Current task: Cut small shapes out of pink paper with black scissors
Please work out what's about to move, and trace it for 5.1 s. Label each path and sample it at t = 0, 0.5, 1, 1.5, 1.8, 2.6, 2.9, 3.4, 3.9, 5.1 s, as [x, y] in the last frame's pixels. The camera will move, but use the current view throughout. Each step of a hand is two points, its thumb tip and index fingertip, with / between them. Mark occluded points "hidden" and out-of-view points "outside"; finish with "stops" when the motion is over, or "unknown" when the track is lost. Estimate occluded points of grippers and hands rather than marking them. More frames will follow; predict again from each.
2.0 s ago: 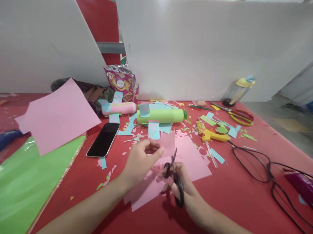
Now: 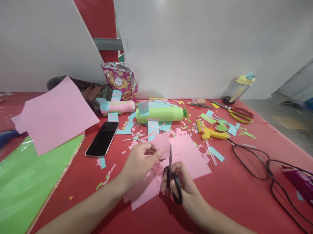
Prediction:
left hand: [163, 149]/[157, 161] [163, 152]/[158, 164] [163, 153]/[159, 164] [162, 154]/[156, 164] [162, 154]/[156, 163] [160, 151]/[152, 161] [159, 149]/[150, 160] [161, 154]/[151, 166] [157, 149]/[152, 158] [167, 158]/[163, 173]
right hand: [172, 178]/[172, 176] [169, 174]/[171, 176] [170, 179]/[171, 178] [177, 182]/[172, 177] [176, 181]/[173, 177] [170, 177]/[173, 176] [169, 177]/[174, 176] [175, 177]/[175, 175] [169, 177]/[174, 176] [175, 177]/[175, 175]

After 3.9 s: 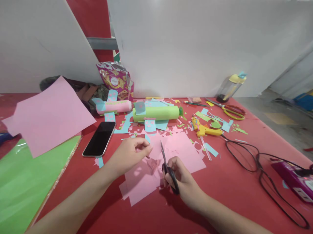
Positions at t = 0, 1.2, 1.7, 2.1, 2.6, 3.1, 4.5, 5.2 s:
black scissors: [167, 168] [169, 168] [169, 166] [168, 167] [168, 169] [168, 168] [165, 172] [163, 174]
left hand: [153, 146]/[149, 154] [163, 154]/[159, 168] [158, 149]/[155, 160] [154, 144]/[150, 155] [161, 153]/[156, 166] [157, 150]/[152, 160] [156, 152]/[145, 161] [151, 149]/[146, 159]
right hand: [165, 172]/[170, 171] [171, 171]/[171, 170] [168, 170]/[172, 170] [167, 172]/[172, 171] [171, 177]/[169, 173] [166, 173]/[170, 171] [164, 177]/[168, 174] [159, 180]/[167, 178]

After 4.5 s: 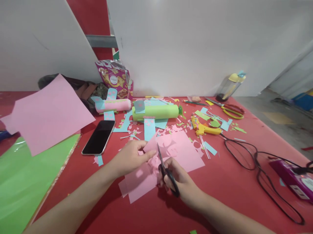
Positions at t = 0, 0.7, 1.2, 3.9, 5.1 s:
black scissors: [164, 170] [163, 171] [164, 169] hidden [174, 161]
left hand: [155, 150]/[144, 159] [151, 147]/[145, 157] [156, 155]/[150, 163] [148, 149]/[140, 158] [150, 149]/[148, 152]

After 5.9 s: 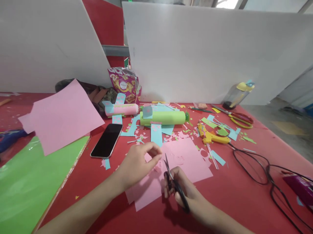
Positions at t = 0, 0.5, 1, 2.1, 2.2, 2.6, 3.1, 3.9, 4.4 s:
black scissors: [172, 180] [173, 176] stops
small pink paper piece: [162, 155] [164, 154] [164, 154] [166, 160] [166, 161] [165, 161] [166, 161] [168, 161] [166, 159]
left hand: [159, 155]/[162, 157] [160, 155]/[163, 159] [160, 156]/[163, 160] [164, 158]/[162, 166] [164, 159]/[163, 168] [162, 157]/[161, 168] [162, 160]/[160, 170] [164, 159]/[161, 171] [162, 157]/[159, 168]
right hand: [179, 194]/[173, 185] [178, 187]/[174, 182] [177, 185]/[174, 182] [180, 182]/[176, 181] [181, 182]/[176, 181] [184, 185]/[175, 182] [183, 183]/[176, 184] [180, 182]/[177, 182] [179, 184]/[177, 181]

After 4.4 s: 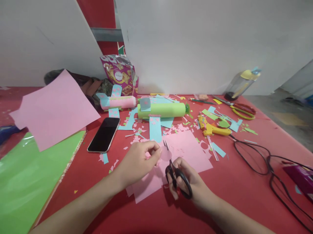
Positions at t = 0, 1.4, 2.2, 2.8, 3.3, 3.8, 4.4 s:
small pink paper piece: [165, 153] [167, 153] [168, 155] [166, 154] [165, 156] [169, 157] [170, 158]
left hand: [161, 150]/[158, 162] [164, 150]/[160, 161] [166, 152]/[160, 165] [164, 150]/[158, 162] [164, 152]/[157, 163] [168, 153]/[162, 168] [169, 154]/[163, 169]
right hand: [179, 178]/[177, 175] [180, 184]/[176, 173] [183, 182]/[175, 174] [185, 183]/[176, 177] [185, 185]/[175, 178] [185, 184]/[176, 177] [182, 180]/[176, 177]

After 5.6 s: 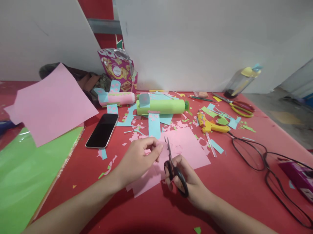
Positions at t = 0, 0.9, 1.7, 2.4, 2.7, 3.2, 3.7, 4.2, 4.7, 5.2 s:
black scissors: [172, 165] [173, 164] [172, 166] [172, 168] [172, 167] [171, 169] [170, 170] [169, 170] [169, 171] [171, 168]
right hand: [176, 176]/[176, 172] [177, 174]/[175, 171] [178, 177]/[176, 173] [175, 180]/[175, 174] [177, 178]/[176, 173] [174, 180]/[175, 175] [172, 181]/[173, 175] [171, 181]/[173, 175] [171, 182]/[173, 175] [177, 177]/[175, 173]

